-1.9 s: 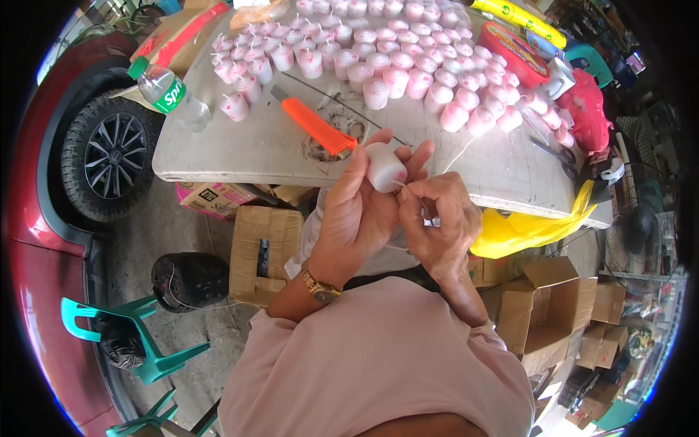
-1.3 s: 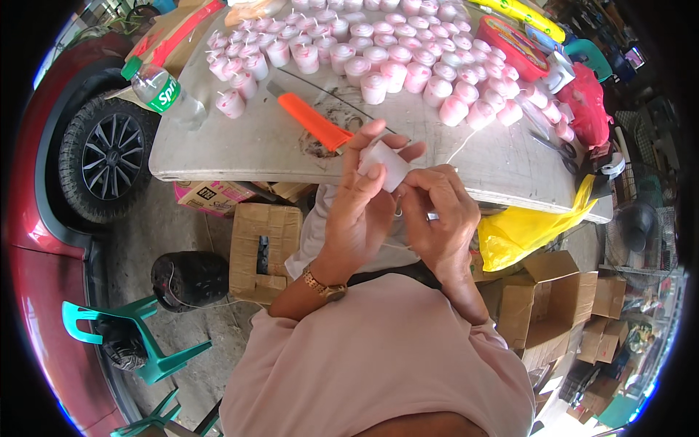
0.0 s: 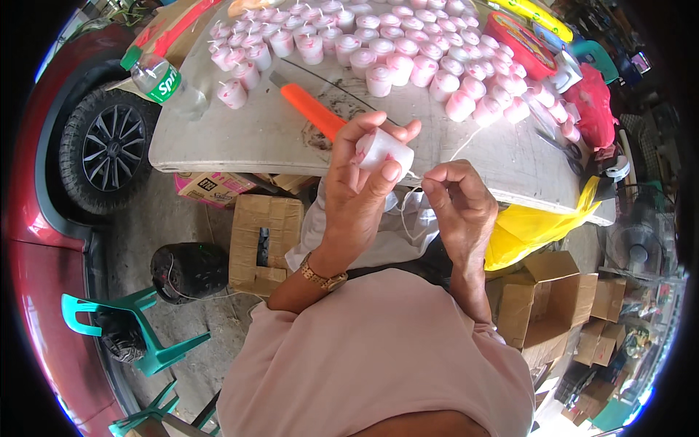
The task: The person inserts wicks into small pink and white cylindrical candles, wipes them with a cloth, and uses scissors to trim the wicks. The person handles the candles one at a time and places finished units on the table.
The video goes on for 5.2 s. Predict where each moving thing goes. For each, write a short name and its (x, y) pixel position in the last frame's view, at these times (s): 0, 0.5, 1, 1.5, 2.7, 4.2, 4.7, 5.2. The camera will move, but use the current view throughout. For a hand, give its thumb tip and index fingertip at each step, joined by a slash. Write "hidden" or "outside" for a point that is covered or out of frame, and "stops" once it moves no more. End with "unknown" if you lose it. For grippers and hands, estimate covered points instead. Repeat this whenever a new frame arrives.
small white and pink candle: (386, 154) (386, 151) (387, 153) (395, 157) (360, 148) (296, 128) (328, 136) (366, 172)
long white wick string: (415, 194) (406, 198) (397, 203) (402, 207) (403, 194) (332, 176) (360, 187) (421, 176)
thin metal rod: (333, 84) (333, 84) (333, 84) (333, 84) (333, 84) (340, 164) (362, 180) (380, 205)
left hand: (395, 163)/(381, 109) (394, 162)/(383, 108) (395, 163)/(384, 111) (411, 174)/(392, 119) (364, 152)/(350, 112) (272, 124)/(283, 102) (338, 137)/(334, 105) (378, 172)/(385, 150)
right hand: (424, 181)/(429, 175) (414, 174)/(421, 171) (409, 176)/(420, 169) (411, 170)/(415, 170) (398, 155)/(398, 150) (407, 215)/(382, 182) (385, 209)/(371, 187) (391, 221)/(371, 218)

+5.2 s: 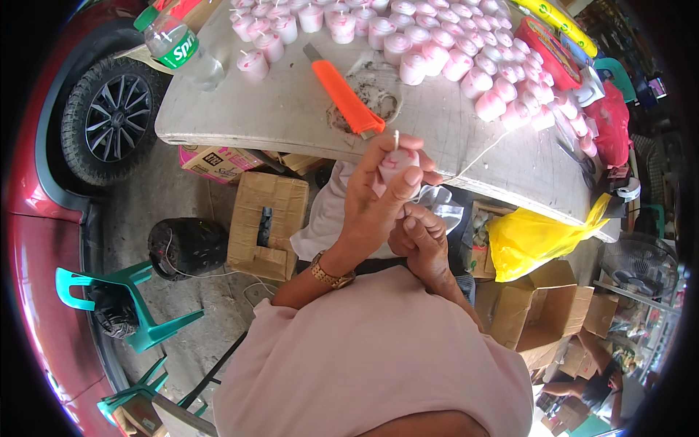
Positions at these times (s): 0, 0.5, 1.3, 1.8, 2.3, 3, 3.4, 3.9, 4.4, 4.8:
small white and pink candle: (399, 168) (229, 131) (381, 203) (435, 193) (497, 173) (593, 153) (558, 106) stops
long white wick string: (453, 178) (364, 153) (431, 181) (471, 189) (598, 252) (547, 288) (579, 267) (551, 197) (530, 221) (501, 227)
thin metal rod: (405, 203) (415, 188) (396, 78) stops
black-handled scissors: (578, 161) (578, 161) (578, 161) (578, 161) (578, 161) (578, 161) (578, 161) (578, 161) (570, 160) (566, 171)
left hand: (411, 169)/(417, 147) (202, 121)/(224, 99) (382, 171)/(404, 189) (465, 192)/(472, 188) (525, 182)/(533, 179) (609, 173)/(606, 172) (583, 235)/(587, 215) (559, 201)/(559, 208) (550, 180)/(554, 179) (537, 168)/(537, 173)
right hand: (410, 220)/(390, 214) (420, 191)/(408, 173) (388, 117)/(380, 105) (477, 174)/(476, 178) (657, 328)/(659, 323) (601, 389)/(602, 387) (633, 232)/(625, 225) (589, 191)/(582, 183) (575, 173)/(575, 160) (568, 196)/(569, 187)

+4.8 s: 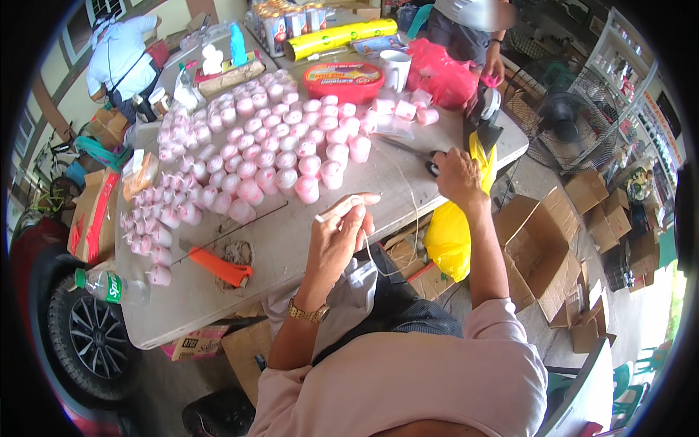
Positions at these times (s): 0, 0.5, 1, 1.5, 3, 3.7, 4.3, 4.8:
long white wick string: (377, 268) (372, 268) (366, 253) (338, 263) (327, 273) (369, 254) (371, 254) (351, 260)
black-handled scissors: (424, 156) (415, 178) (433, 185) (482, 233) (416, 153) stops
left hand: (364, 204)/(376, 201) (357, 206)/(362, 197) (353, 204)/(360, 201) (307, 195)/(312, 194) (282, 249)/(288, 243) (264, 253)/(273, 247) (269, 253)/(276, 247) (302, 256)/(304, 248)
right hand: (445, 170)/(440, 162) (440, 186)/(432, 176) (442, 205)/(441, 183) (501, 260)/(500, 222) (392, 175)/(384, 166) (453, 195)/(455, 191) (480, 192)/(482, 195) (473, 205)/(469, 199)

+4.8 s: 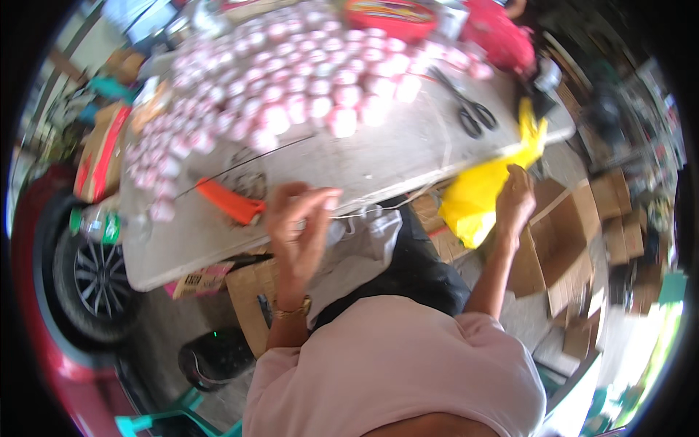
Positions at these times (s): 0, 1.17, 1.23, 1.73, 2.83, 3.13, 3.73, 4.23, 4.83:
small pink and white candle: hidden (396, 63) (396, 64) (392, 90) (362, 160) (360, 164) (354, 166) (356, 173) (369, 178)
long white wick string: (382, 208) (463, 182) (463, 183) (460, 174) (426, 192) (425, 190) (420, 186) (416, 188) (411, 187)
left hand: (325, 196)/(330, 187) (397, 62)/(396, 56) (396, 66)/(394, 62) (393, 103)/(394, 86) (319, 148)/(357, 126) (326, 154)/(358, 130) (316, 155)/(349, 133) (334, 173)/(348, 140) (362, 187)/(349, 139)
right hand: (513, 175)/(510, 167) (505, 200)/(503, 201) (503, 199)/(501, 200) (481, 193)/(480, 190) (417, 201)/(422, 191) (415, 197)/(419, 186) (411, 192)/(415, 184) (399, 196)/(398, 182) (393, 186)/(403, 176)

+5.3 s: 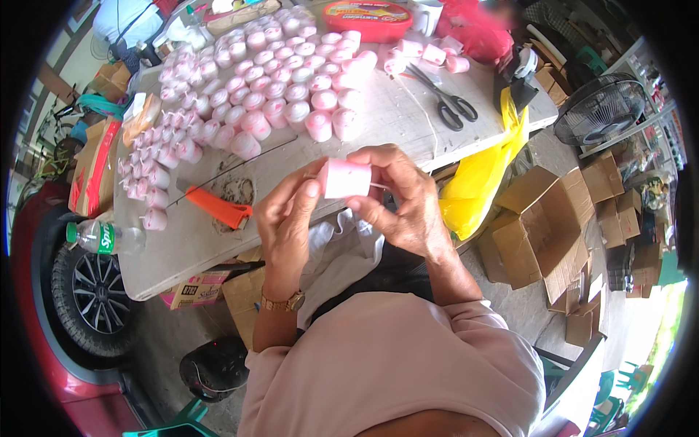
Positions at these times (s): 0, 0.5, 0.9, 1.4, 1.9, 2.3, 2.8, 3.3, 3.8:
small pink and white candle: (346, 179) (426, 63) (436, 77) stops
small pink and white candle: hidden hidden (360, 57) (365, 60) (381, 106) (356, 161) (357, 167) (355, 170) (349, 181)
long white wick string: (379, 187) (266, 146) (384, 127) (447, 131) (479, 132) (411, 164) (401, 173) (396, 178) (380, 180)
left hand: (314, 180)/(322, 163) (110, 284)/(114, 266) (317, 173)/(329, 163) (367, 69)/(359, 53) (377, 128)/(372, 90) (352, 187)/(355, 134) (356, 193)/(358, 139) (353, 195)/(353, 142) (347, 204)/(351, 154)
right hand: (350, 206)/(352, 158) (436, 75)/(426, 55) (351, 171)/(347, 147) (417, 150)/(418, 142) (445, 151)/(451, 142) (404, 166)/(408, 159) (400, 180)/(403, 166) (400, 181)/(404, 170) (380, 183)/(380, 175)

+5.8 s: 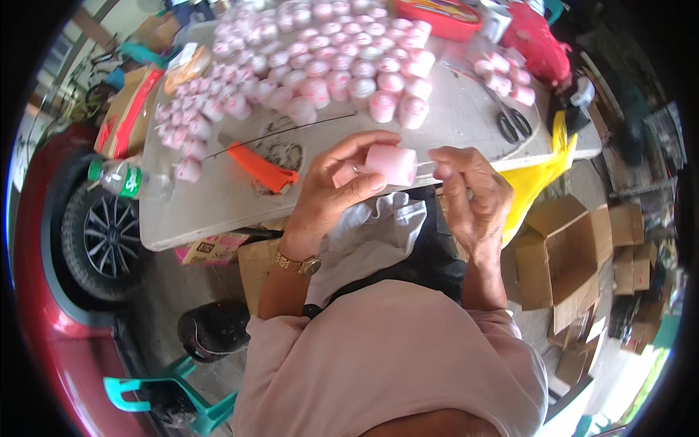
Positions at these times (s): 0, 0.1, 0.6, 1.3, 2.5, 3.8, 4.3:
small pink and white candle: (391, 165) (387, 165) (365, 177) (360, 183) (361, 176) (380, 168) (390, 167)
long white wick string: (431, 164) (428, 162) (400, 182) (461, 166) (420, 187) (434, 181) (443, 176)
left hand: (384, 177)/(388, 132) (380, 179)/(386, 138) (333, 184)/(374, 141) (337, 196)/(365, 143) (351, 189)/(362, 139) (384, 188)/(377, 137) (391, 189)/(385, 134)
right hand: (441, 168)/(438, 156) (438, 165)/(434, 156) (401, 187)/(402, 174) (388, 194)/(391, 189) (396, 185)/(404, 176) (414, 181)/(415, 173) (423, 177)/(420, 168)

